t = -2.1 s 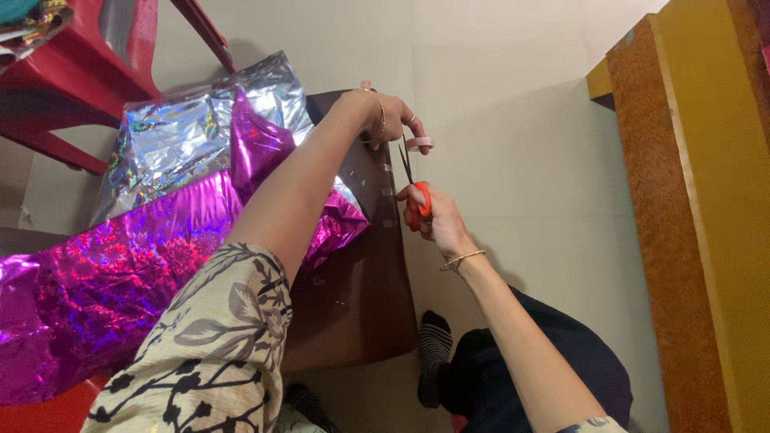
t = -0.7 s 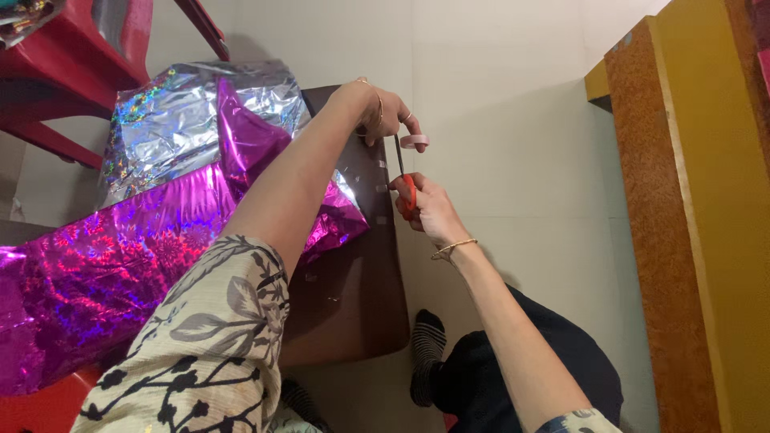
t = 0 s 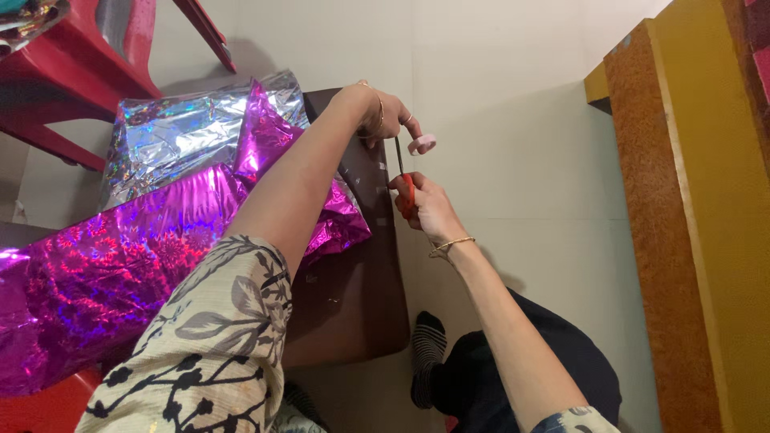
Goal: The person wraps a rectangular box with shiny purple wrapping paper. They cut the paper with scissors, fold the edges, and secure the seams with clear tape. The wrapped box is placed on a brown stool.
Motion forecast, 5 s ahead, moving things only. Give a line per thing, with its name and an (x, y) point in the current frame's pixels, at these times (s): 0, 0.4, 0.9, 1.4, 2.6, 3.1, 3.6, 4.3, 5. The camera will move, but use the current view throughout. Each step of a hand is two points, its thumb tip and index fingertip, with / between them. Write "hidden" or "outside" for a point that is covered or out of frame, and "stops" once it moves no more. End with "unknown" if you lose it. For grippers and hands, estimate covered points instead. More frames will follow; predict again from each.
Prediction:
orange-handled scissors: (403, 180) (415, 188) (410, 237) (349, 305) (337, 325) stops
small roll of clear tape: (422, 144) (423, 139) (435, 122) (401, 242) (328, 268) (321, 266) (361, 224) (353, 137) (339, 141)
left hand: (376, 134)/(421, 143) (368, 137)/(417, 138) (435, 121)/(427, 133) (379, 232)/(398, 232) (309, 268)/(327, 275) (306, 257)/(326, 264) (315, 259)/(330, 254) (348, 236)/(327, 193) (194, 247)/(184, 211)
right hand: (400, 176)/(391, 186) (410, 191)/(409, 198) (408, 246)/(418, 234) (352, 289)/(379, 278) (340, 215)/(349, 223) (304, 305)/(305, 254) (343, 250)/(356, 202) (342, 148)/(349, 120) (317, 130)/(318, 101)

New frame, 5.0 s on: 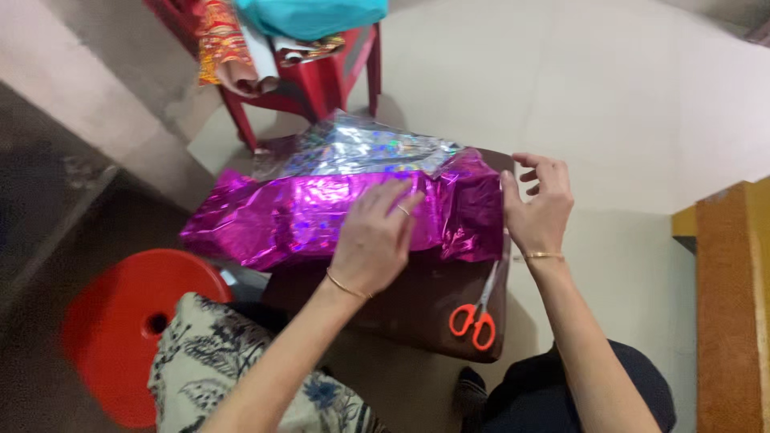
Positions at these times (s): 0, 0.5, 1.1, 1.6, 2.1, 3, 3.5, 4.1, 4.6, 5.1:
box in shiny purple wrapping paper: (349, 207) (354, 210) (354, 210) (360, 209) (364, 216) (361, 212) (362, 212) (369, 219) (369, 219) (379, 221)
left hand: (411, 219)/(416, 194) (398, 220)/(388, 175) (400, 221)/(390, 175) (398, 222)/(389, 174) (392, 229)/(385, 188) (361, 197)/(345, 161) (353, 149)/(346, 134) (362, 130)/(353, 106) (355, 127)/(356, 123) (363, 134)/(353, 128)
right hand: (504, 177)/(515, 159) (467, 176)/(511, 173) (465, 165)/(472, 174) (498, 174)/(505, 185) (392, 202)/(398, 181) (369, 195)/(388, 162) (369, 195)/(388, 161) (372, 197)/(392, 162) (347, 262)/(386, 164) (359, 277)/(385, 167)

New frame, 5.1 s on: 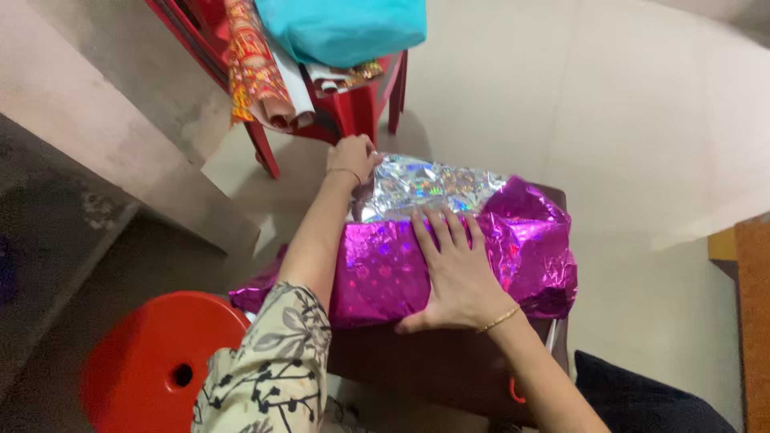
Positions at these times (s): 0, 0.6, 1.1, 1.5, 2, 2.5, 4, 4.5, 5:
box in shiny purple wrapping paper: (407, 259) (401, 255) (404, 246) (410, 251) (415, 257) (402, 262) (431, 249) (409, 251) (391, 256)
left hand: (382, 158)/(371, 151) (373, 127)/(366, 122) (398, 153)/(393, 143) (382, 199)/(419, 182) (352, 220)/(362, 204) (329, 216)/(338, 210) (332, 239)/(359, 218) (323, 256)/(339, 234) (329, 321)/(334, 290)
right hand: (393, 333)/(418, 207) (396, 331)/(418, 211) (396, 302)/(421, 201) (443, 213)/(430, 152) (448, 223)/(443, 212) (485, 211)/(484, 213) unknown

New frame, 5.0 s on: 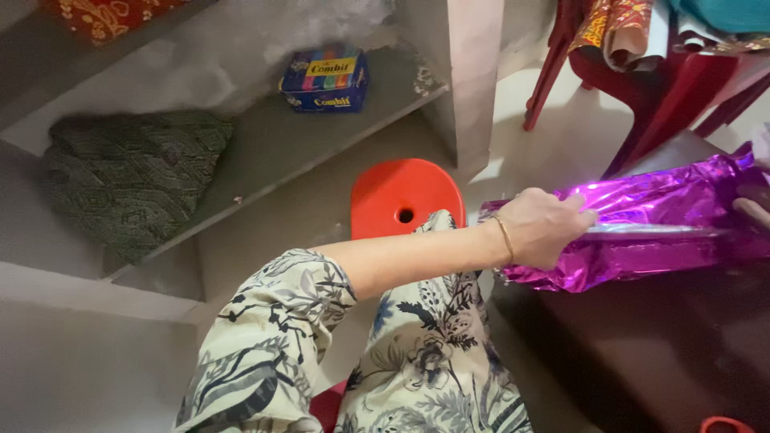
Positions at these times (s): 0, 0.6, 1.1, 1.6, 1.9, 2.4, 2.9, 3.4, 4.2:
box in shiny purple wrapping paper: (644, 226) (659, 218) (654, 212) (663, 205) (652, 204) (652, 205) (691, 214) (682, 202) (665, 215)
left hand: (557, 245)/(578, 221) (629, 269)/(615, 176) (636, 286)/(647, 161) (626, 281)/(626, 165) (628, 282)/(611, 165) (615, 281)/(630, 174) (586, 254)/(695, 176) (585, 238)/(675, 189) (582, 246)/(673, 208)
right hand: (695, 236)/(728, 181) (682, 264)/(694, 193) (660, 228)/(666, 193) (672, 242)/(668, 186) (672, 234)/(673, 181) (689, 217)/(699, 183) (722, 271)/(749, 234) outside outside

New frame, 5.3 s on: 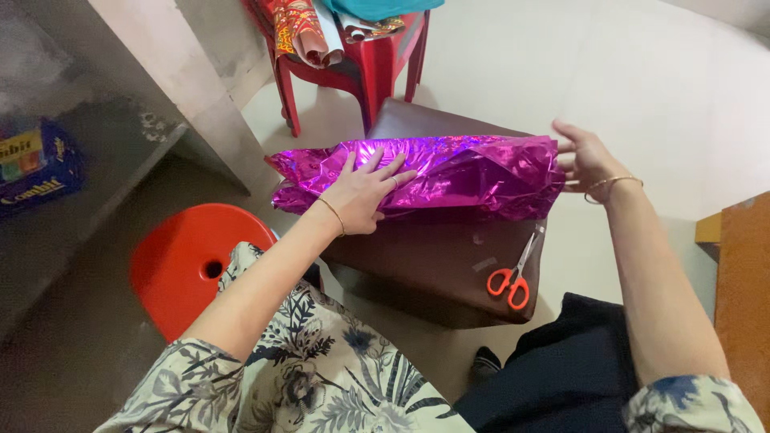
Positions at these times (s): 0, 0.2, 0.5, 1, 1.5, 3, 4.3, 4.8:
left hand: (376, 222)/(415, 170) (374, 220)/(414, 169) (375, 220)/(415, 172) (327, 216)/(374, 175) (283, 158)/(305, 170) (297, 139)/(318, 165) (277, 149)/(269, 130) (430, 202)/(418, 156)
right hand: (555, 130)/(551, 152) (552, 160)/(558, 153) (500, 164)/(527, 128) (432, 233)/(418, 158) (436, 237)/(423, 157) (442, 242)/(427, 156) (444, 245)/(429, 161) (438, 242)/(427, 163)

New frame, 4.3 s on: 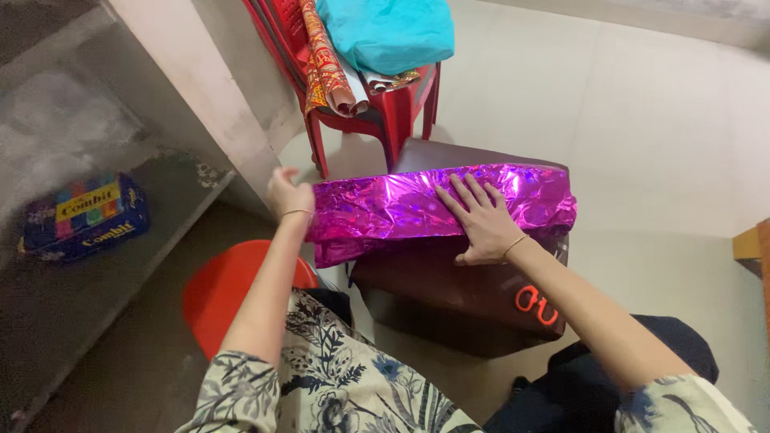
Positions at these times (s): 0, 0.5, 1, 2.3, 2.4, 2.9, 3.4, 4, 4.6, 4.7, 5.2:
box in shiny purple wrapping paper: (439, 207) (437, 208) (434, 206) (431, 199) (430, 198) (428, 198) (426, 197) (424, 196) (429, 198) stops
left hand: (301, 184)/(294, 168) (442, 224)/(429, 183) (414, 229)/(424, 200) (412, 232)/(435, 208) (413, 231)/(435, 208) (411, 232)/(434, 208) (412, 231)/(431, 207) (410, 231)/(428, 211) (402, 220)/(422, 214) (401, 218)/(422, 214) (415, 193)/(424, 193)
right hand: (458, 263)/(439, 186) (452, 260)/(438, 188) (455, 230)/(442, 197) (456, 178)/(467, 144) (432, 188)/(433, 155) (505, 171)/(534, 144) (429, 241)/(433, 188) (462, 219)/(443, 200) (454, 218)/(443, 203) (453, 218)/(443, 203) (457, 203)/(443, 183)

